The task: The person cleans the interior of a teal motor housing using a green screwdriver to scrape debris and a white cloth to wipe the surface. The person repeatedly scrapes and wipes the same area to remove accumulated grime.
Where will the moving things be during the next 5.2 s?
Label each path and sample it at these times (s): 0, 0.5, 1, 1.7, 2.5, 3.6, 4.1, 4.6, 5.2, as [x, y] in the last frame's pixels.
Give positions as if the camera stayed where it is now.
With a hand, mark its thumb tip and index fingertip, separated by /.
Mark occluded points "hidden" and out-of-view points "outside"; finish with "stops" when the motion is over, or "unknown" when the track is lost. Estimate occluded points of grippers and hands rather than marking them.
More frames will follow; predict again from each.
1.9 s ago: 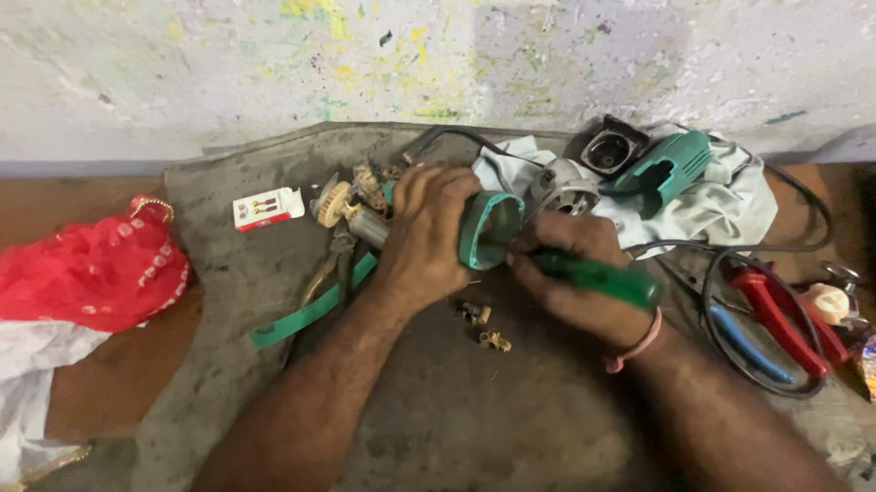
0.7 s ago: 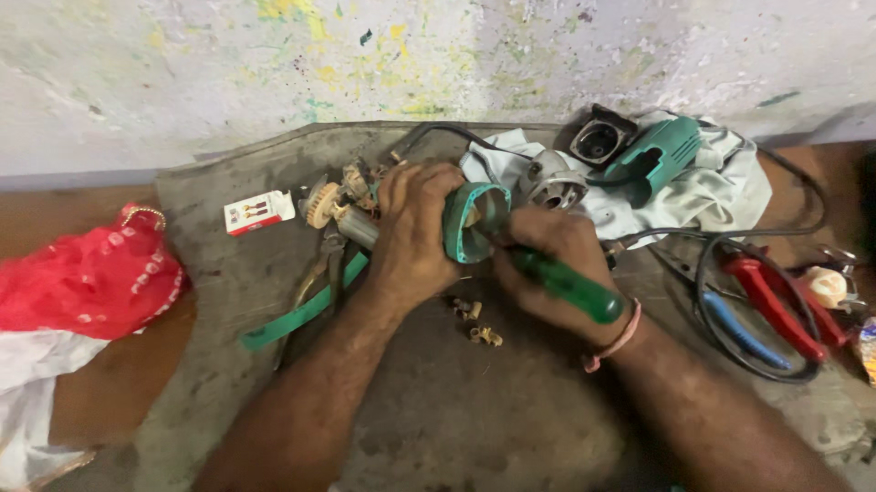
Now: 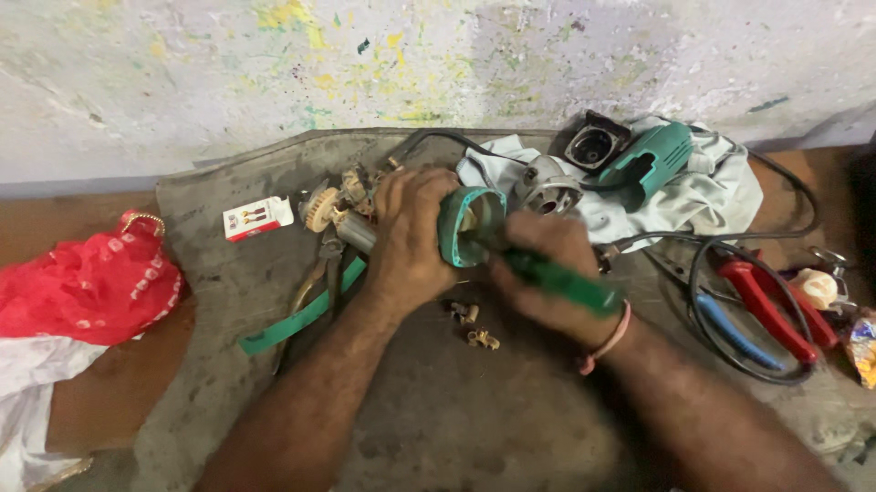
green-handled screwdriver: [534, 269] [643, 250] [540, 289] [556, 250] [544, 269] [541, 275] [567, 244] [547, 251] [553, 240]
left hand: [475, 227]/[451, 176] [472, 217]/[428, 168] [467, 219]/[441, 173] [472, 220]/[452, 176] [469, 219]/[447, 173] [470, 243]/[464, 170] [473, 258]/[467, 175] [475, 257]/[470, 179] [482, 248]/[469, 175]
right hand: [497, 260]/[505, 252] [568, 216]/[578, 224] [503, 269]/[503, 255] [502, 253]/[516, 241] [503, 257]/[520, 253] [508, 249]/[505, 234] [505, 255]/[515, 250] [514, 240]/[520, 228] [512, 240]/[519, 230]

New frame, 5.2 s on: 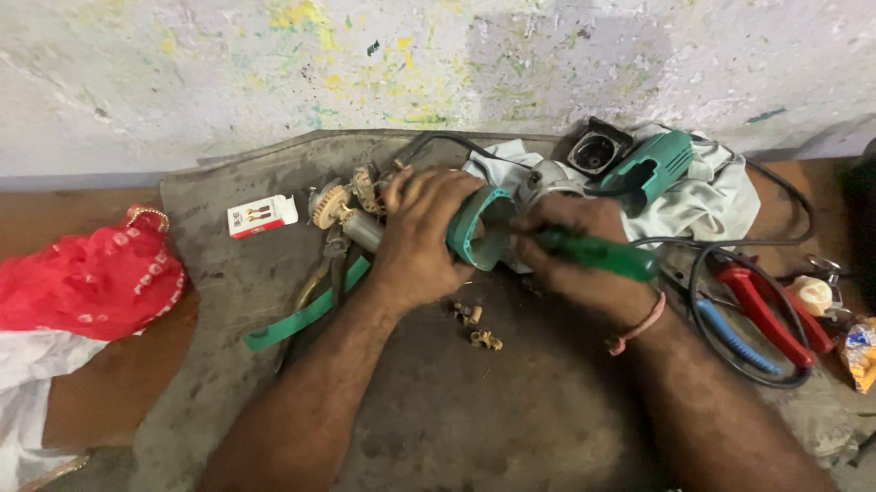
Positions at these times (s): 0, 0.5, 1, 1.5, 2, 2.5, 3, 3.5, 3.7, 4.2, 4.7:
teal motor housing: [457, 219] [458, 216] [460, 217] [461, 219] [456, 214] [460, 217] [456, 183] [477, 180] [477, 182] [461, 159] [445, 213]
green-handled screwdriver: [563, 243] [571, 238] [585, 243] [571, 251] [630, 234] [585, 250] [706, 201] [711, 205] [705, 205] [742, 169] [627, 171]
left hand: [490, 249]/[480, 177] [486, 250]/[477, 178] [483, 254]/[479, 179] [482, 255]/[479, 182] [490, 244]/[471, 173] [489, 251]/[473, 180] [480, 238]/[527, 211] [484, 240]/[522, 229] [485, 247]/[519, 237] [484, 188]/[471, 108] [476, 231]/[435, 164]
right hand: [522, 242]/[529, 232] [528, 229]/[532, 216] [528, 254]/[527, 245] [522, 260]/[530, 252] [556, 226]/[554, 218] [531, 253]/[535, 246] [630, 179]/[629, 181] [625, 178]/[629, 186] [623, 178]/[629, 182] [664, 128]/[674, 147] [596, 185]/[624, 148]

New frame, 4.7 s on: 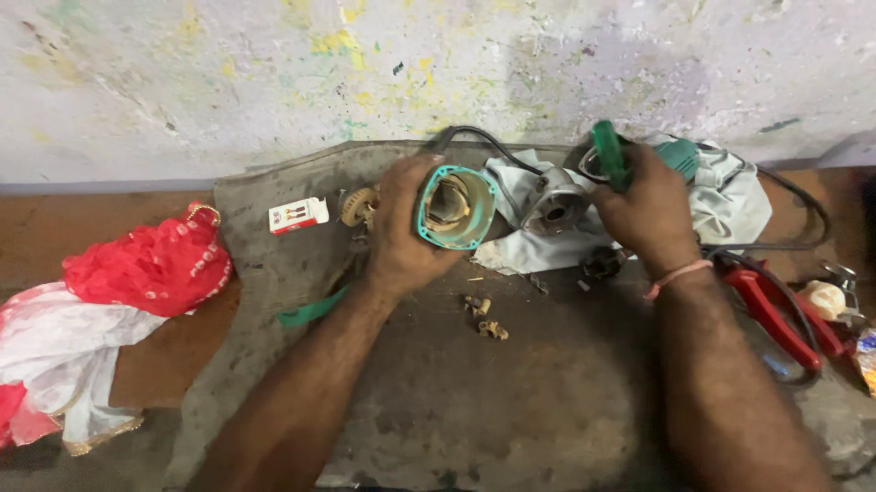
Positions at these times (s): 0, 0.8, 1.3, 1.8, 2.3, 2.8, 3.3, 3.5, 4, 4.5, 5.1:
teal motor housing: [446, 205] [425, 194] [356, 167] [398, 160] [427, 190] [461, 222] [464, 222] [465, 222] [469, 224] stops
green-handled screwdriver: [616, 171] [589, 198] stops
green sandpaper strip: [315, 310] [315, 310] [315, 310] [315, 310] [362, 294] [593, 299] [524, 268] [579, 187] [584, 228] [588, 258] [585, 271]
left hand: [475, 223]/[436, 162] [459, 219]/[406, 149] [399, 200]/[338, 133] [442, 200]/[371, 121] [457, 220]/[414, 144] [493, 246]/[485, 190] [472, 246]/[494, 196] [471, 255]/[496, 201] [478, 270]/[507, 203] stops
right hand: [594, 187]/[620, 153] [615, 162]/[630, 159] [731, 109]/[710, 114] [423, 306]/[395, 281] [420, 317]/[414, 298] [690, 288]/[687, 297] [550, 283]/[557, 279] [592, 194]/[604, 197] [551, 215]/[539, 183] [551, 253]/[559, 232] [538, 262]/[549, 259]

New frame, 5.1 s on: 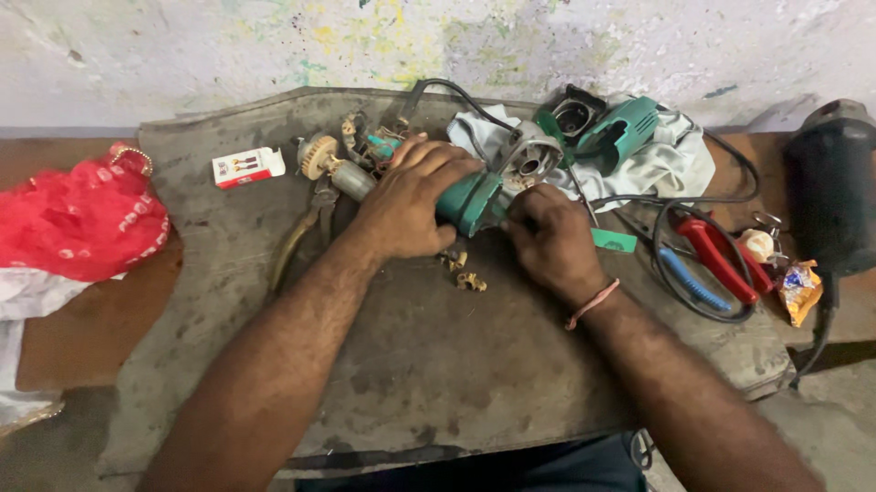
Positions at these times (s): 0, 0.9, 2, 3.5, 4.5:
teal motor housing: [441, 187] [435, 176] [443, 184] [483, 214] [481, 218]
green sandpaper strip: [564, 228] [568, 217] [572, 235] [593, 293] hidden
left hand: [447, 229]/[478, 164] [491, 203]/[487, 190] [451, 235]/[487, 163] [486, 249]/[529, 198] [489, 250]/[527, 204]
right hand: [506, 224]/[517, 221] [509, 218]/[510, 191] [508, 227]/[504, 216] [529, 279]/[517, 259] [529, 281]/[514, 266]

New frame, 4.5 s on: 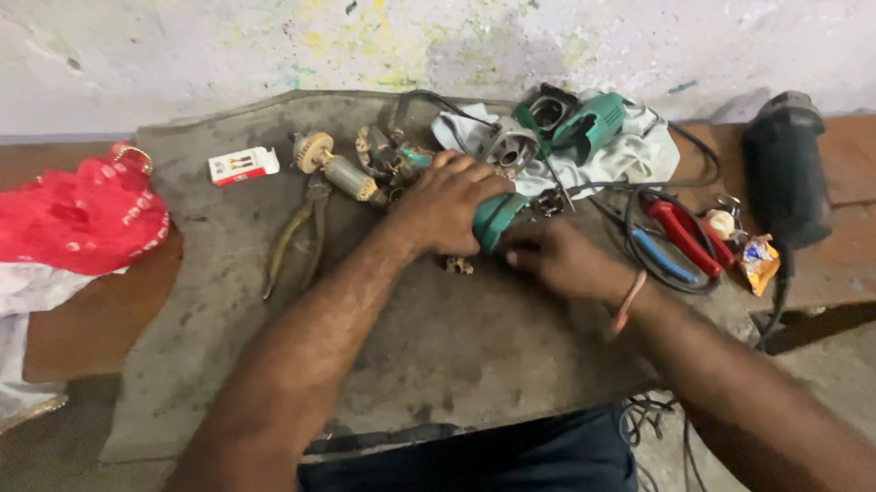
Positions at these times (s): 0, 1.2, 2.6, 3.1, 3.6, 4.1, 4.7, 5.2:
teal motor housing: [468, 202] [469, 203] [436, 178] [438, 177] [444, 175] stops
green sandpaper strip: hidden [575, 251] [564, 213] [555, 213] [550, 217] [552, 233] [547, 224] [550, 218]
left hand: [477, 233]/[510, 187] [476, 230]/[510, 186] [440, 210]/[477, 162] [445, 208]/[477, 160] [450, 209]/[482, 159] stops
right hand: [515, 260]/[500, 248] [516, 263]/[505, 242] [498, 232]/[488, 214] [492, 227]/[483, 213] [485, 229]/[471, 215] [476, 224]/[467, 213] [476, 225]/[464, 210] [482, 229]/[473, 218]

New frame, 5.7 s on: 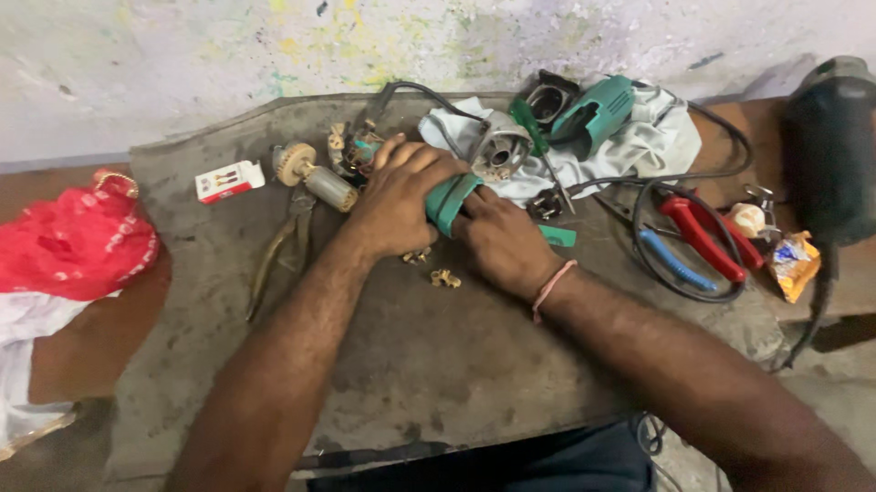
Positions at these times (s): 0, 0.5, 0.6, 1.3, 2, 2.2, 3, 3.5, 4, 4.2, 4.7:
green sandpaper strip: [542, 234] [544, 237] hidden hidden hidden hidden hidden hidden [551, 269] [563, 240] [567, 225]
left hand: [437, 223]/[465, 170] [440, 224]/[465, 170] [443, 226]/[465, 171] [435, 226]/[464, 171] [432, 223]/[464, 171] [439, 224]/[464, 170] [442, 220]/[468, 171] [443, 221]/[467, 173] [440, 231]/[466, 175] [440, 229]/[461, 170] [450, 215]/[442, 143]
right hand: [469, 241]/[454, 227] [471, 243]/[457, 229] [464, 238]/[452, 226] [465, 239]/[449, 227] [481, 247]/[463, 232] [469, 244]/[452, 237] [478, 251]/[459, 236] [474, 248]/[454, 242] [481, 241]/[467, 237] [527, 204]/[515, 189] [532, 195]/[529, 178]

